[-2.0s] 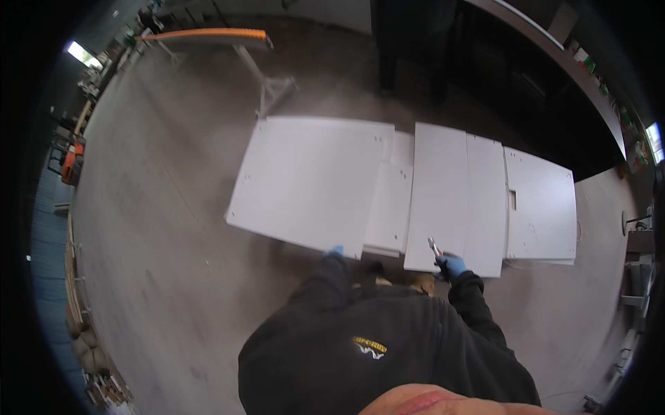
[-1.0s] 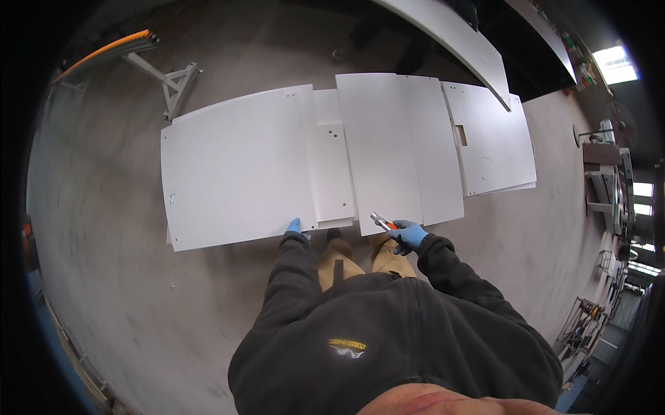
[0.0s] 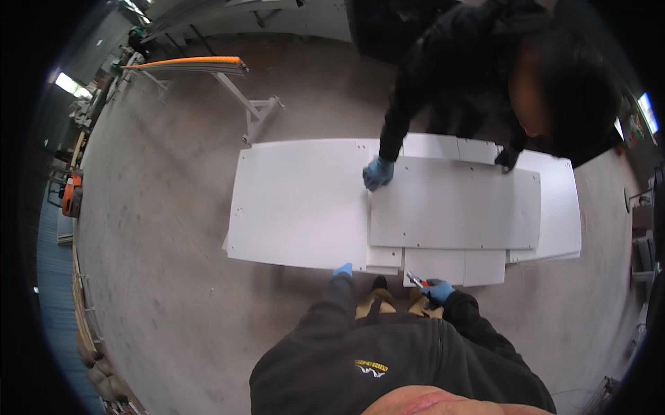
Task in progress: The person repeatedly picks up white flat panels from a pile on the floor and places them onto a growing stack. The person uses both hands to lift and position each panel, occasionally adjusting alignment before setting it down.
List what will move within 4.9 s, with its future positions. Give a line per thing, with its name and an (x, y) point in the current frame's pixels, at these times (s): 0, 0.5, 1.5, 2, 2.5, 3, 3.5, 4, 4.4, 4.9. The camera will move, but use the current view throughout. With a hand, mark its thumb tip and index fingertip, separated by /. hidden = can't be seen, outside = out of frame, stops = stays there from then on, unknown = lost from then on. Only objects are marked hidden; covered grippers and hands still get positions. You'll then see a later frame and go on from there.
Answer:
air blow gun with orange handle: (420, 282) (429, 290) (434, 247) (414, 228) (547, 211) (512, 268) (544, 231) (540, 223) (538, 222) (516, 248)
left hand: (352, 266)/(347, 265) (372, 264)/(355, 249) (401, 258)/(394, 233) (403, 257)/(398, 235) (401, 256)/(393, 232) (439, 248)/(438, 226) (446, 254)/(443, 229) unknown
right hand: (421, 288)/(422, 286) (429, 299)/(431, 295) (437, 252)/(437, 256) (413, 232)/(416, 236) (550, 206)/(543, 217) (511, 274)/(511, 273) (539, 237)/(548, 233) (534, 226)/(542, 225) (531, 225)/(537, 223) (511, 255)/(517, 248)

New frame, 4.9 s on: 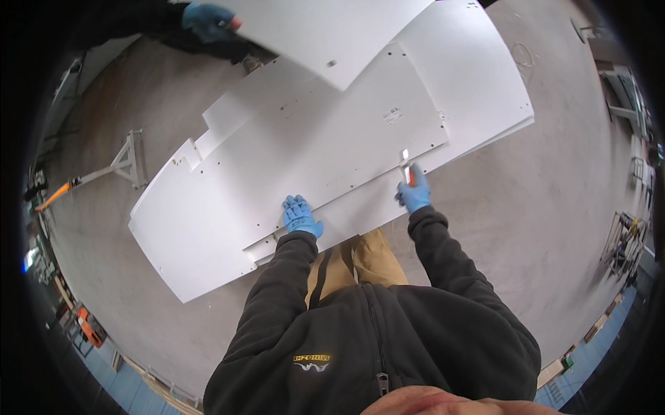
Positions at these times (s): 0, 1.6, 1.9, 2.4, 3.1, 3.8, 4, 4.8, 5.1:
air blow gun with orange handle: (407, 169) (399, 237) (390, 236) (388, 233) (377, 235) (506, 139) (539, 124) (529, 50) (443, 99)
left hand: (320, 222)/(298, 197) (300, 235)/(294, 229) (292, 238)/(288, 233) (296, 230)/(292, 228) (288, 239)/(286, 238) (360, 225)/(353, 223) (367, 225)/(359, 224) (358, 228)/(351, 228) (384, 203)/(370, 200)
right hand: (401, 185)/(411, 166) (393, 256)/(404, 232) (385, 255)/(394, 232) (383, 250)/(389, 230) (376, 246)/(379, 244) (503, 136)/(502, 146) (523, 124)/(520, 132) (521, 53)/(516, 56) (444, 104)/(446, 111)

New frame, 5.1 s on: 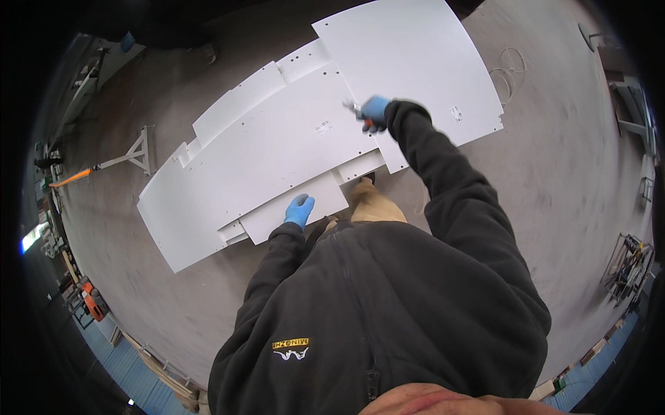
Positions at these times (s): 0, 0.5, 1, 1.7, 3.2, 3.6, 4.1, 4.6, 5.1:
air blow gun with orange handle: (359, 112) (412, 174) (280, 215) (265, 212) (214, 259) (210, 270) (207, 266) (214, 262) (211, 263)
left hand: (312, 200)/(306, 197) (300, 211)/(298, 210) (259, 239)/(261, 243) (264, 243)/(266, 241) (207, 263)/(208, 264) (204, 260)/(207, 260) (204, 255)/(206, 253) stops
right hand: (358, 116)/(363, 122) (405, 171)/(403, 177) (282, 218)/(287, 219) (268, 217)/(271, 219) (217, 267)/(222, 264) (211, 277)/(215, 274) (209, 274)/(212, 271) (217, 270)/(219, 266) (214, 271)/(216, 267)

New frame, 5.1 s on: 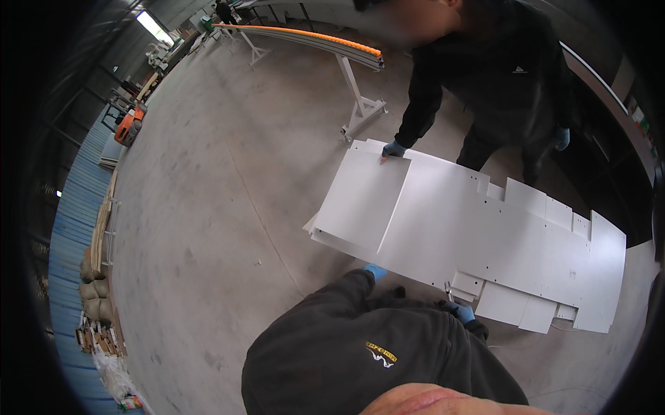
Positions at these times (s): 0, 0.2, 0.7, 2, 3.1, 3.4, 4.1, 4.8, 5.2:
air blow gun with orange handle: (450, 295) (451, 295) (448, 294) (417, 232) (355, 213) (386, 238) (365, 218) (374, 241) (368, 250)
left hand: (387, 273)/(384, 271) (388, 272)/(385, 270) (380, 270)/(375, 270) (355, 243)/(348, 236) (340, 236)/(335, 221) (331, 226)/(319, 219) (330, 225)/(323, 215) (334, 222)/(322, 209) (348, 228)/(342, 205)
right hand: (447, 306)/(446, 303) (446, 309)/(444, 304) (445, 304)/(444, 303) (414, 243)/(418, 243) (359, 214)/(364, 216) (381, 244)/(387, 247) (362, 226)/(369, 226) (370, 251)/(383, 244) (364, 258)/(376, 253)

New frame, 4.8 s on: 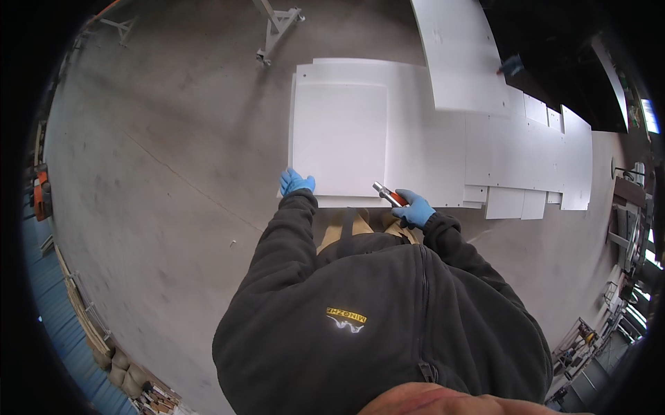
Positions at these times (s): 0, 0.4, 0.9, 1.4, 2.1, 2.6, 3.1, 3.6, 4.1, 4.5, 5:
air blow gun with orange handle: (390, 195) (384, 206) (390, 205) (387, 203) (388, 203) (384, 191) (382, 198) (374, 201) (381, 199) stops
small plain white panel: (339, 139) (342, 138) (340, 148) (338, 157) (340, 161) (327, 164) (330, 172) (312, 179) (312, 175) (327, 173) (329, 173)
left hand: (313, 178)/(289, 168) (335, 180)/(314, 155) unknown
right hand: (394, 211)/(398, 193) (388, 219)/(391, 204) (393, 218)/(396, 205) (390, 214)/(393, 201) (389, 211)/(393, 205) (386, 203)/(389, 195) (380, 207)/(386, 197) (379, 212)/(381, 198) (386, 209)/(388, 196) (390, 211)/(393, 197) (392, 209)/(393, 196)

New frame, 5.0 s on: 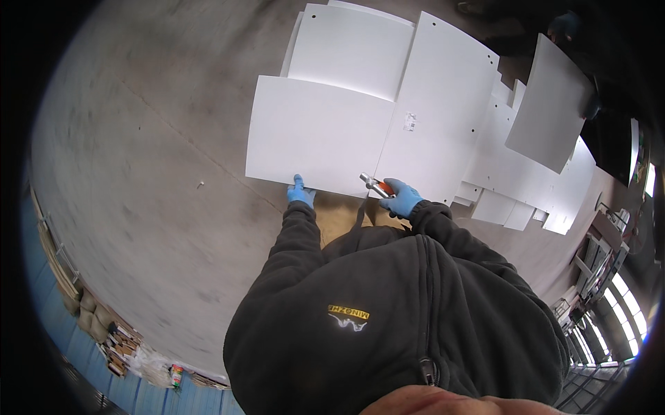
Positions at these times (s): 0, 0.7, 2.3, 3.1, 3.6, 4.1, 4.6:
air blow gun with orange handle: (377, 186) (391, 183) (466, 132) (493, 133) (490, 123) (489, 122) (486, 137)
small plain white panel: (318, 135) (316, 138) (323, 140) (312, 148) (322, 146) stops
narrow white panel with holes and label: (437, 110) (437, 110) (437, 110) (446, 125) (444, 124) (444, 126) (454, 131)
small plain white panel: (549, 104) (549, 104) (361, 49) (344, 56) (350, 53) (362, 50) (362, 50)
left hand: (296, 174)/(297, 176) (321, 167)/(324, 178) (308, 72)/(300, 49) (269, 97)/(252, 105) (279, 82)/(262, 86) (272, 84)/(257, 90) (271, 108)/(252, 100)
right hand: (383, 201)/(387, 183) (394, 200)/(398, 180) (457, 141)/(464, 136) (487, 137)/(495, 139) (484, 127)/(489, 129) (481, 126)/(485, 127) (482, 142)/(485, 143)

